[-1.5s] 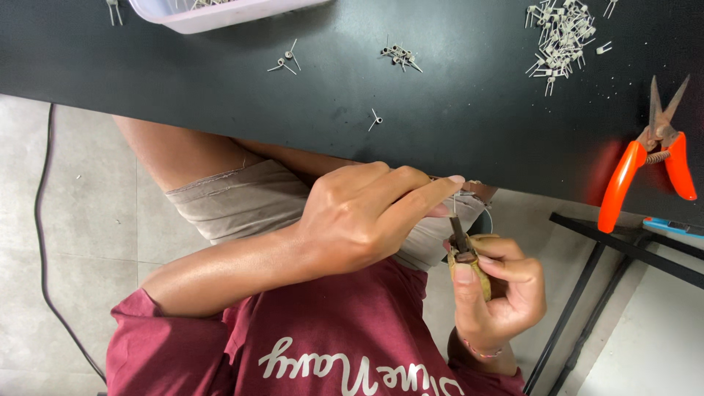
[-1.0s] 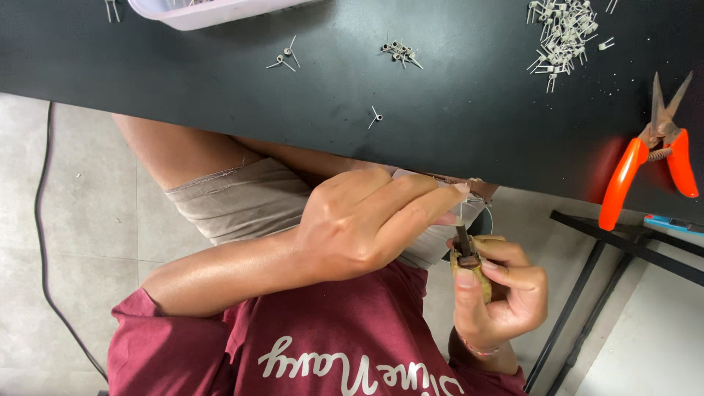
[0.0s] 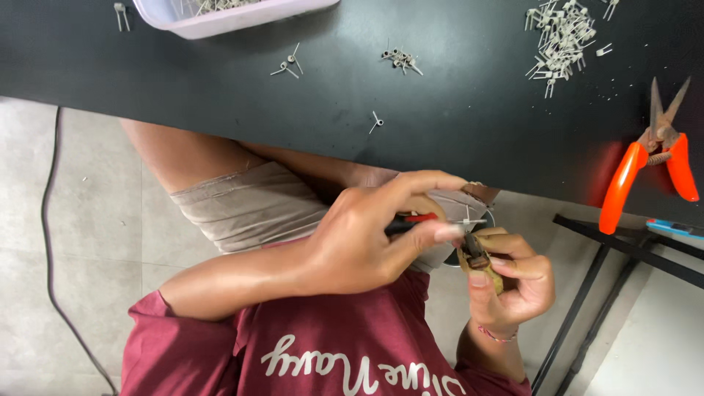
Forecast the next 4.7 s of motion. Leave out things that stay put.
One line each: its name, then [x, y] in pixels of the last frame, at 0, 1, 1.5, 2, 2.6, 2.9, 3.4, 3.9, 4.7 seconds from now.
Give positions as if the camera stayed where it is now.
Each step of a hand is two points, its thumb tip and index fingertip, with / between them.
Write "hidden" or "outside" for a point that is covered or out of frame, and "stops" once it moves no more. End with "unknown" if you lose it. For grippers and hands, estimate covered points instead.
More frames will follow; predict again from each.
yellow-handled pliers: [477, 261] [480, 261] [478, 258] [481, 261] [481, 259] [480, 260] [480, 270] [479, 270] [498, 285]
small wire coil: [468, 220] [467, 222] [466, 216] [470, 220] [472, 215] [470, 215] [473, 222] [471, 221] [481, 281]
left hand: [449, 233]/[453, 179] [461, 234]/[460, 215] [448, 211]/[469, 224] [460, 231]/[473, 204] [464, 227]/[467, 206] [454, 211]/[470, 208] [465, 221]/[465, 214] [462, 216]/[460, 216] [462, 284]/[467, 269]
right hand: [477, 271]/[501, 270] [478, 269]/[504, 269] [477, 270]/[499, 268] [478, 271]/[503, 273] [478, 269]/[503, 269] [477, 267]/[501, 270] [481, 282]/[504, 281] [482, 282]/[505, 279] [513, 302]/[524, 281]

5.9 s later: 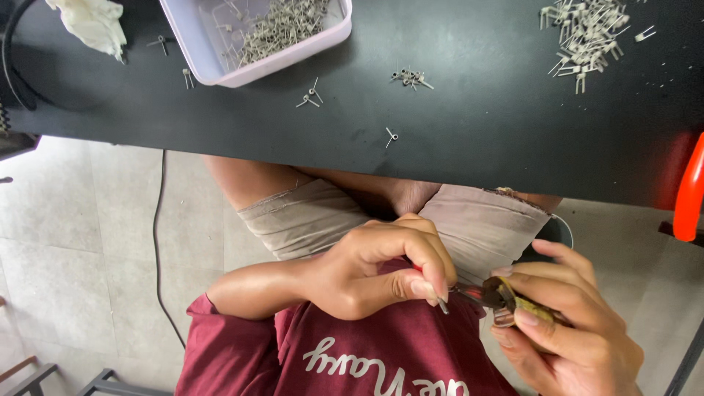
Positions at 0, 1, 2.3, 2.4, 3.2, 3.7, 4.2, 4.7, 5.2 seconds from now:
yellow-handled pliers: [513, 301] [488, 300] [488, 291] [487, 292] [487, 290] [486, 306] [499, 367] [485, 381] [493, 381]
red and black screwdriver: [468, 291] [394, 282] [402, 236] [402, 237] [409, 235] [401, 250] [389, 294] [400, 274] [396, 301]
small wire coil: [441, 303] [427, 317] hidden hidden hidden hidden hidden [434, 332] hidden
left hand: [433, 289]/[440, 292] [434, 312]/[427, 312] [439, 240]/[431, 250] [441, 243]/[435, 252] [448, 241]/[444, 248] [442, 267]/[428, 274] [405, 355]/[427, 320] [403, 344]/[388, 281] [409, 322]/[442, 327]
right hand: [505, 331]/[513, 313] [503, 315]/[515, 299] [492, 307]/[519, 299] [486, 309]/[516, 298] [488, 310]/[518, 301] [503, 317]/[513, 299] [469, 380]/[493, 350] [451, 339]/[482, 377] [470, 333]/[497, 374]

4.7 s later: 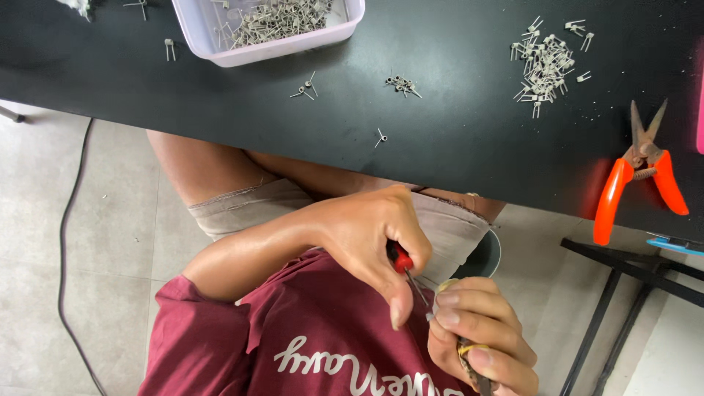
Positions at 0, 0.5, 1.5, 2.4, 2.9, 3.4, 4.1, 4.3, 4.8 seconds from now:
yellow-handled pliers: [473, 359] [478, 360] [488, 329] [439, 276] [425, 261] stops
red and black screwdriver: [401, 261] [409, 282] [420, 259] [403, 265] [416, 238] [462, 195] [466, 175] [466, 175] [469, 165]
orange-handled snips: [641, 164] [641, 164] [641, 164] [641, 164] [641, 164] [597, 224] [487, 218] [494, 217] [500, 211]
small wire coil: [430, 316] hidden hidden [446, 301] [471, 258] [495, 220] [524, 172] [526, 174] [531, 163]
left hand: [408, 325]/[387, 269] [428, 298]/[448, 306] [444, 298]/[471, 292] [438, 288]/[455, 289] [461, 238]/[475, 248] [520, 190]/[527, 196] [490, 149]/[523, 165] [484, 147]/[526, 165] [494, 142]/[531, 156]
right hand: [438, 325]/[476, 352] [453, 320]/[486, 350] [449, 314]/[475, 311] [414, 263]/[427, 258] [640, 190]/[690, 168] [605, 252]/[633, 213] [493, 256]/[516, 210] [502, 253]/[527, 202] [521, 237]/[537, 182]

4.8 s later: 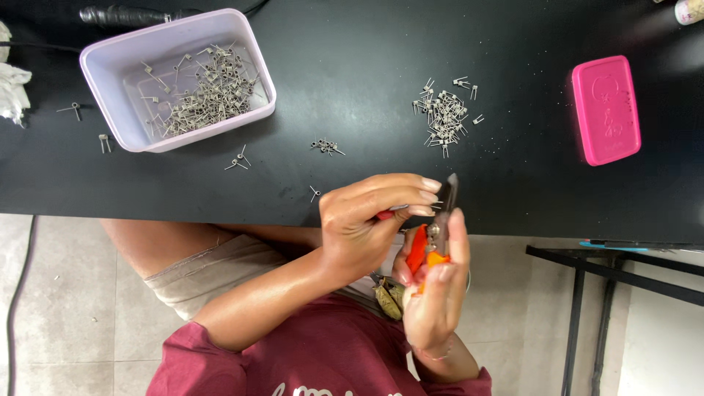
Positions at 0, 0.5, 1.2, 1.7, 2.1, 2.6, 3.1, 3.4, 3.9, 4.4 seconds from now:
red and black screwdriver: [385, 215] [342, 217] [326, 284] [321, 268] [318, 257] [315, 245] stops
orange-handled snips: [433, 244] [538, 190] stops
small wire coil: [436, 206] [396, 204] [352, 201] [352, 201] hidden hidden hidden hidden hidden hidden
left hand: [404, 192]/[429, 202] [324, 221]/[350, 207] [344, 289]/[354, 282] [331, 232]/[317, 245] [326, 242]/[322, 233] [329, 246]/[327, 225] [327, 248]/[328, 234] [329, 249]/[330, 235] [327, 249]/[330, 240] [327, 248]/[330, 241]
right hand: [447, 267]/[457, 215] [524, 196]/[568, 167] [380, 214]/[370, 202] [364, 206]/[358, 190] [350, 207]/[346, 199] [405, 264]/[413, 260] [419, 257]/[420, 258] [485, 177]/[498, 149] [442, 167]/[426, 164] [337, 155]/[315, 151]

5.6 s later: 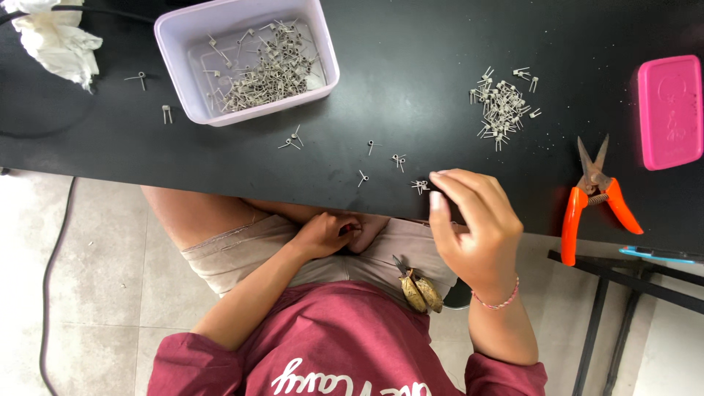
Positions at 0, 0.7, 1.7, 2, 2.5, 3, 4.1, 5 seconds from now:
yellow-handled pliers: [416, 286] [416, 286] [416, 286] [416, 286] [435, 288] [464, 292] [453, 277] [450, 285]
red and black screwdriver: [350, 228] [360, 243] [397, 269] [396, 260] [392, 248] [389, 236] hidden hidden
small wire coil: hidden [452, 193] [446, 272] [438, 264] [434, 239] [437, 231] [430, 232] [423, 241]
left hand: [355, 234]/[359, 224] [372, 248]/[375, 240] [415, 272]/[428, 262] [422, 262]/[429, 248] [423, 235]/[434, 243] [425, 235]/[425, 236] [419, 233]/[423, 231] [410, 240]/[416, 240]
right hand: [443, 191]/[431, 180] [457, 190]/[465, 193] [451, 270]/[443, 265] [448, 265]/[436, 259] [402, 276]/[417, 279] [476, 302]/[482, 281] [448, 285]/[461, 275] [455, 289]/[470, 276]

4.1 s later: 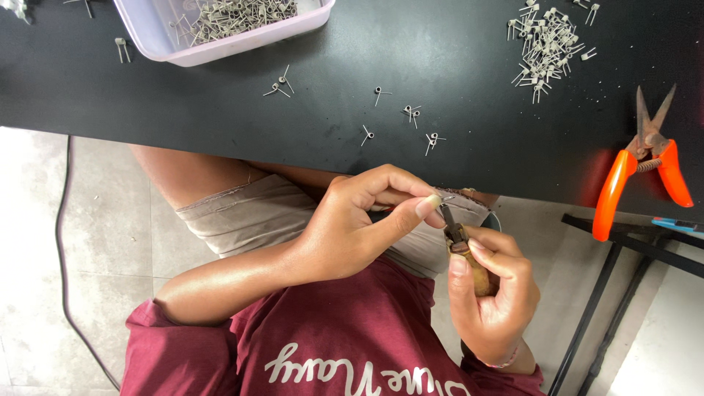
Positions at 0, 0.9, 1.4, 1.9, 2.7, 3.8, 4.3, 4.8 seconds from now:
yellow-handled pliers: [465, 253] [457, 263] [445, 255] [445, 257] [443, 255] [450, 261] stops
red and black screwdriver: hidden hidden hidden [368, 235] hidden hidden [373, 201] [379, 212]
small wire coil: [442, 202] [434, 215] [428, 210] [433, 218] [428, 214] [436, 193] [429, 197] [436, 215]
left hand: [430, 207]/[435, 203] [418, 217]/[426, 216] [410, 220]/[421, 212] [413, 223]/[421, 225] [411, 219]/[419, 218] [426, 204]/[422, 181] [408, 189]/[423, 184] [404, 211]/[426, 224]
right hand: [459, 263]/[476, 251] [467, 269]/[485, 253] [450, 265]/[468, 259] [469, 269]/[474, 255] [460, 265]/[469, 257] [452, 267]/[476, 265] [453, 267]/[477, 266] [459, 264]/[480, 255]

